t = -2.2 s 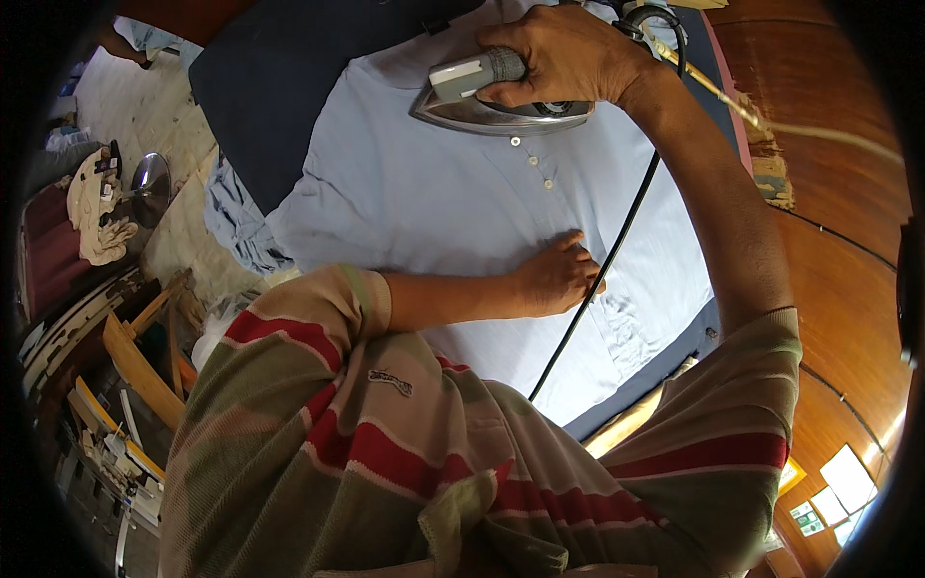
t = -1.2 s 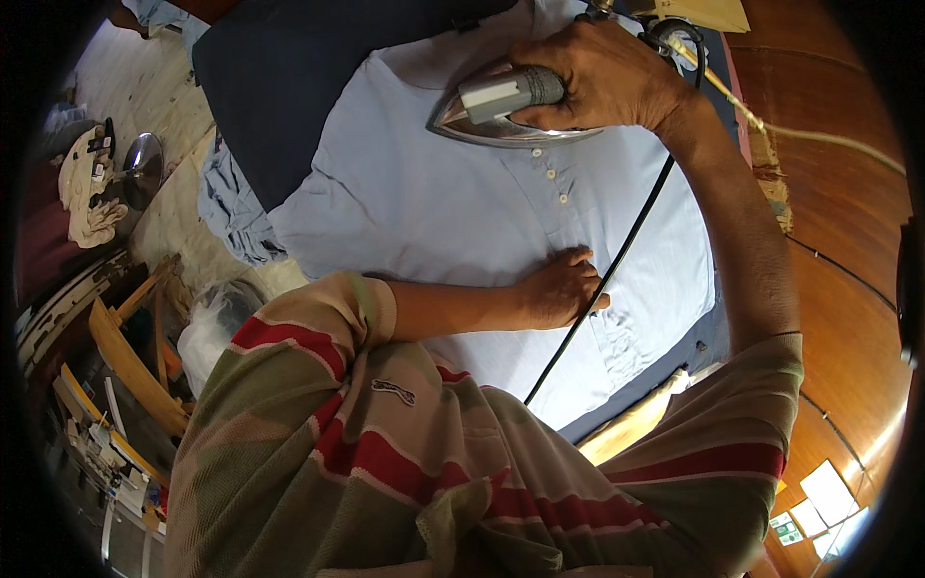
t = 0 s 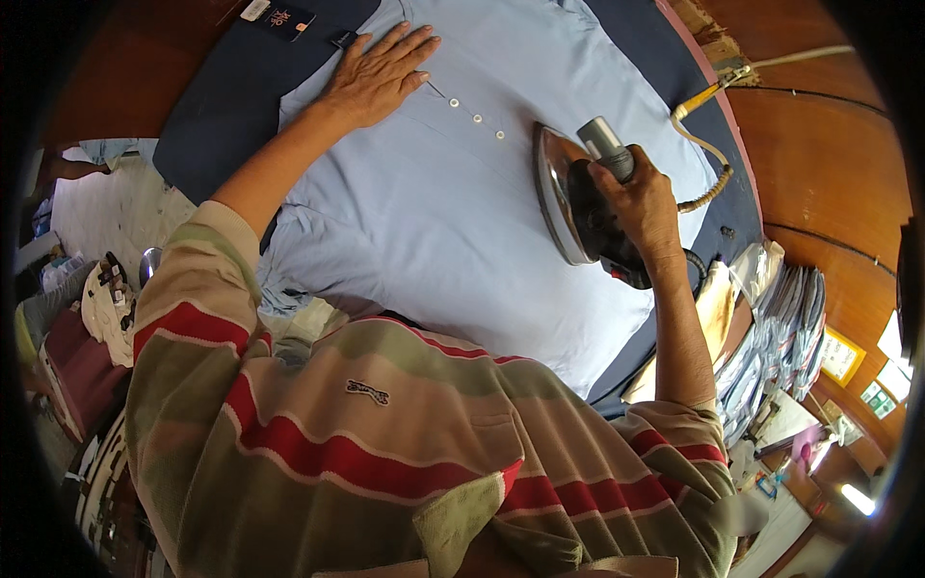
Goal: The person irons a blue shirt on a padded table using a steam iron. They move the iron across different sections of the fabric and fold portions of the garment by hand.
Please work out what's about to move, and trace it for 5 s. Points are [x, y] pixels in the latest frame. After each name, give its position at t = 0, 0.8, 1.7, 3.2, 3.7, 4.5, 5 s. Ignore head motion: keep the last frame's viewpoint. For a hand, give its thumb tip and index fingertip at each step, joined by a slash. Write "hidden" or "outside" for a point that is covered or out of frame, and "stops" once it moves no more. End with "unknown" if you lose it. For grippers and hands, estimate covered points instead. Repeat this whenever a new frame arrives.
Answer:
steam iron with grey handle: [590, 202] [583, 207] [439, 193] [612, 203] [514, 41] [503, 52] [551, 136]
left hand: [421, 77]/[435, 41] [403, 92]/[408, 78] [404, 74]/[406, 65] [411, 96]/[434, 49] [338, 78]/[341, 39] [344, 83]/[346, 55] [435, 74]/[441, 36]
right hand: [589, 167]/[611, 164] [585, 188]/[601, 169] [464, 137]/[502, 147] [626, 177]/[641, 172] [505, 29]/[531, 20] [524, 57]/[538, 44] [560, 131]/[572, 112]

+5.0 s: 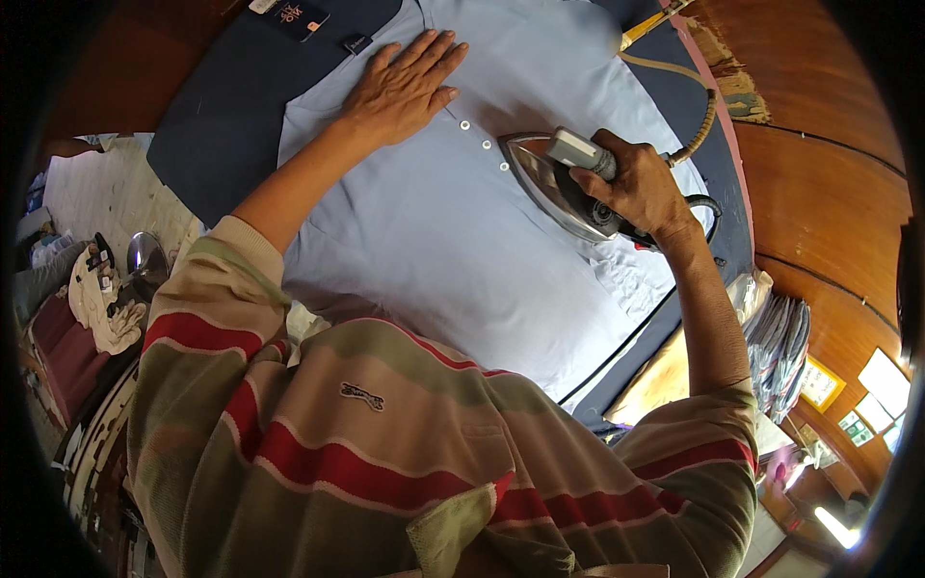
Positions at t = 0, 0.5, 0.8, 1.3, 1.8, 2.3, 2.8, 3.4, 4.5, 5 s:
steam iron with grey handle: [575, 185] [579, 148] [623, 216] [675, 301] [671, 331] [688, 377] [699, 377] stops
light blue buttoned shirt: [503, 217] [503, 217] [503, 217] [509, 219] [524, 218] [529, 227] [515, 217] stops
left hand: [449, 85]/[460, 44] [443, 80]/[457, 40] [462, 93]/[488, 64] [544, 220]/[551, 220] [578, 247]/[587, 240] [569, 246]/[598, 228] [447, 129]/[464, 82] [490, 160]/[522, 117] [505, 188]/[540, 156] [510, 190]/[547, 154]
right hand: [576, 164]/[588, 143] [550, 103]/[564, 81] [620, 156]/[630, 146] [683, 268]/[703, 251] [680, 304]/[694, 291] [709, 353]/[716, 350] [621, 282]/[644, 264] [631, 272]/[648, 253] [699, 312]/[727, 318] [710, 345]/[714, 346]

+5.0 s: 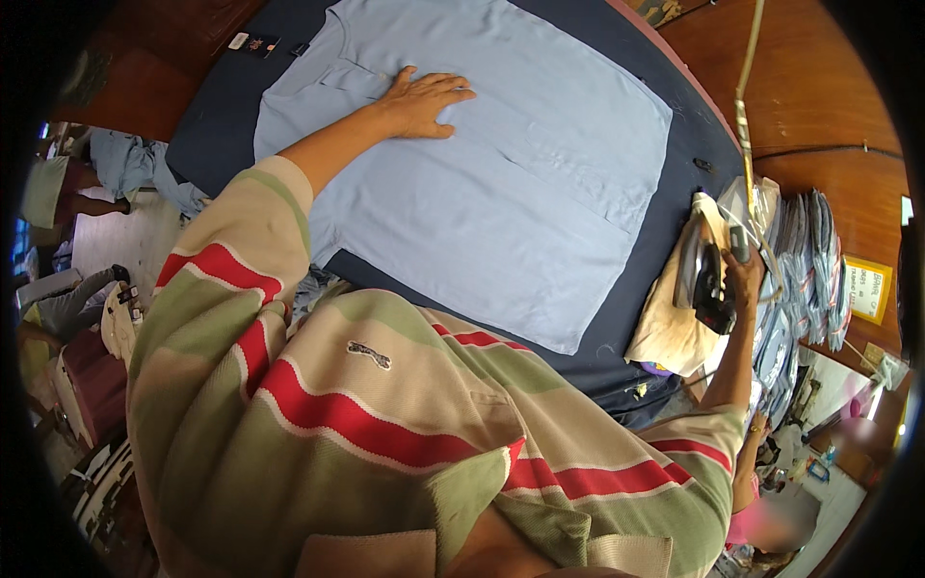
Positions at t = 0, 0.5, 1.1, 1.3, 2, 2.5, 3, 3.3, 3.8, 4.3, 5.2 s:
steam iron with grey handle: [711, 275] [499, 127] [475, 113] [479, 137] [552, 154] [552, 163] [544, 146] [545, 140] [522, 149] [545, 134] [396, 6]
light blue buttoned shirt: [470, 166] [470, 166] [470, 166] [470, 166] [470, 166] [470, 166] [470, 166] [451, 162] [453, 161] [445, 159] [445, 159]
left hand: [444, 130]/[467, 94] [407, 85]/[412, 50] unknown
right hand: [724, 249]/[731, 252] [509, 114]/[529, 93] [484, 100]/[500, 85] [494, 131]/[505, 109] [581, 161]/[593, 150] [571, 168]/[592, 161] [567, 151]/[587, 146] [564, 141]/[584, 137] [536, 168]/[549, 148] [577, 151]/[591, 138] [490, 16]/outside

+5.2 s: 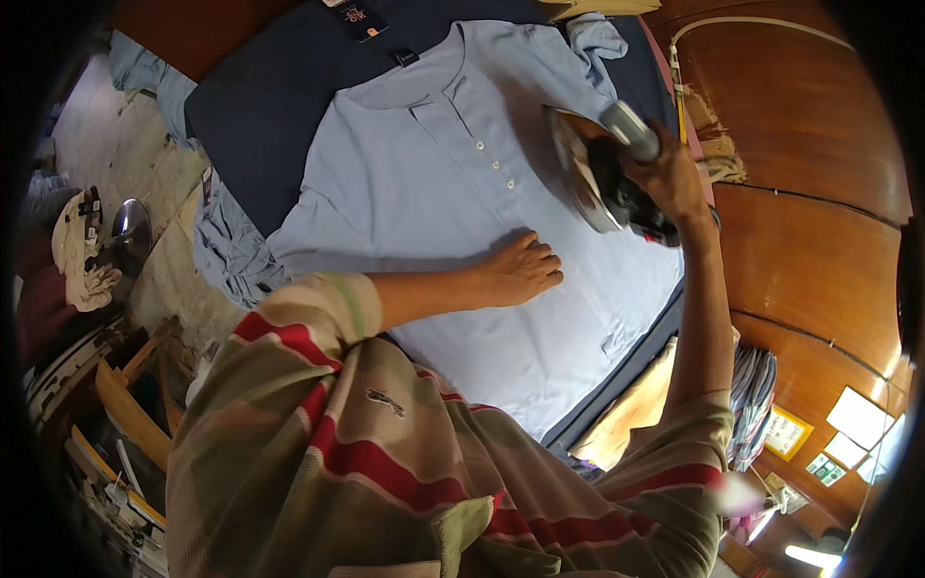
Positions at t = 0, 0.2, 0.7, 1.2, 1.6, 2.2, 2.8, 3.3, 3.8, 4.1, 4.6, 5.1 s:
steam iron with grey handle: [610, 172] [532, 119] [518, 122] [547, 127] [477, 108] [468, 99] [519, 225] [465, 230] [449, 228] [450, 223] [472, 256] [467, 241]
light blue buttoned shirt: [491, 238] [492, 241] [498, 250] [499, 250] [498, 255] [498, 258] [486, 242] stops
left hand: [535, 286]/[546, 278] [550, 280]/[553, 279] [566, 290]/[568, 289] [567, 294]/[571, 290] [568, 296]/[568, 293] [563, 299]/[567, 297] [430, 173]/[441, 161] [431, 105]/[444, 96] [424, 119]/[448, 112] [425, 119]/[448, 111] [457, 116]/[482, 91] [459, 116]/[485, 91]
right hand: [623, 157]/[633, 134] [547, 101]/[547, 63] [536, 109]/[524, 77] [568, 119]/[561, 90] [494, 94]/[475, 63] [478, 90]/[465, 62] [529, 192]/[554, 183] [488, 189]/[508, 194] [482, 196]/[495, 198] [480, 197]/[492, 196] [497, 232]/[511, 224] [495, 219]/[511, 213]

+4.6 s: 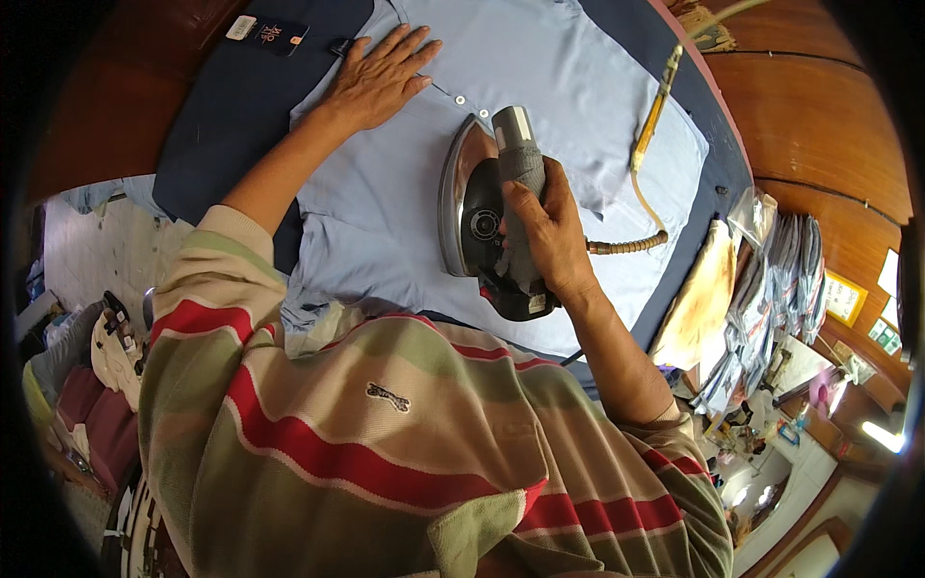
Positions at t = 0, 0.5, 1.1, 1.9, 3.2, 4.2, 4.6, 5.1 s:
steam iron with grey handle: [493, 212] [482, 199] [551, 207] [678, 142] [640, 186] [606, 197] [573, 179] [612, 253]
left hand: [421, 76]/[434, 42] [423, 75]/[437, 40] [439, 92]/[453, 55] [432, 98]/[447, 51] [420, 87]/[436, 42] [408, 90]/[425, 45] [411, 96]/[424, 49] [399, 86]/[415, 43]
right hand: [508, 182]/[519, 165] [501, 169]/[515, 154] [572, 176]/[581, 167] [705, 106]/[704, 105] [647, 155]/[648, 143] [602, 177]/[605, 148] [562, 156]/[568, 137] [620, 240]/[621, 222]

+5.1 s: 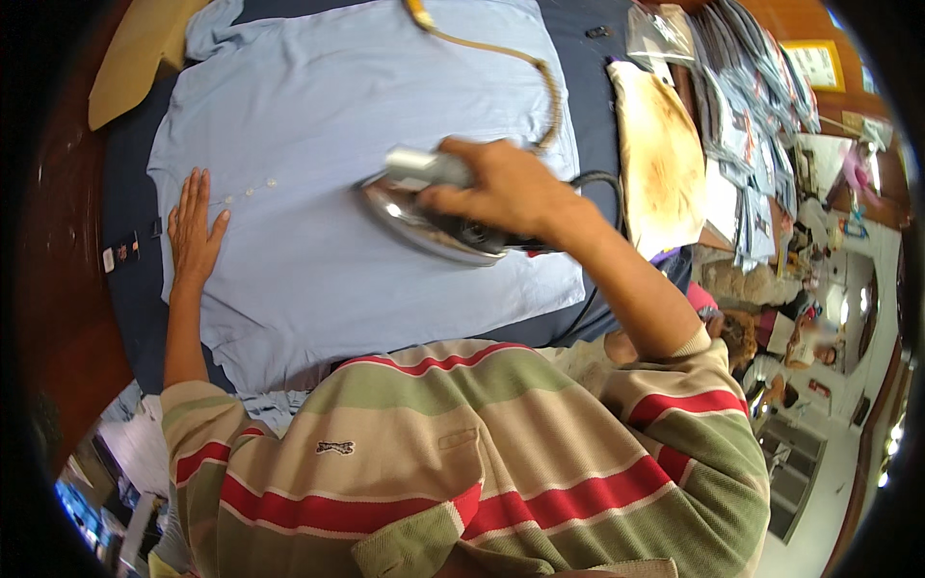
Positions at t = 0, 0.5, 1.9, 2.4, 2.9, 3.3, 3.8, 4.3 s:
steam iron with grey handle: [445, 211] [582, 180] [534, 149] [460, 150] [564, 171] [581, 168] [575, 148] [642, 174]
right hand: [430, 197]/[444, 167] [585, 142]/[600, 139] [532, 144]/[542, 119] [456, 139]/[455, 111] [559, 126]/[579, 122] [589, 116]/[602, 122] [567, 98]/[582, 88] [662, 124]/[664, 128]

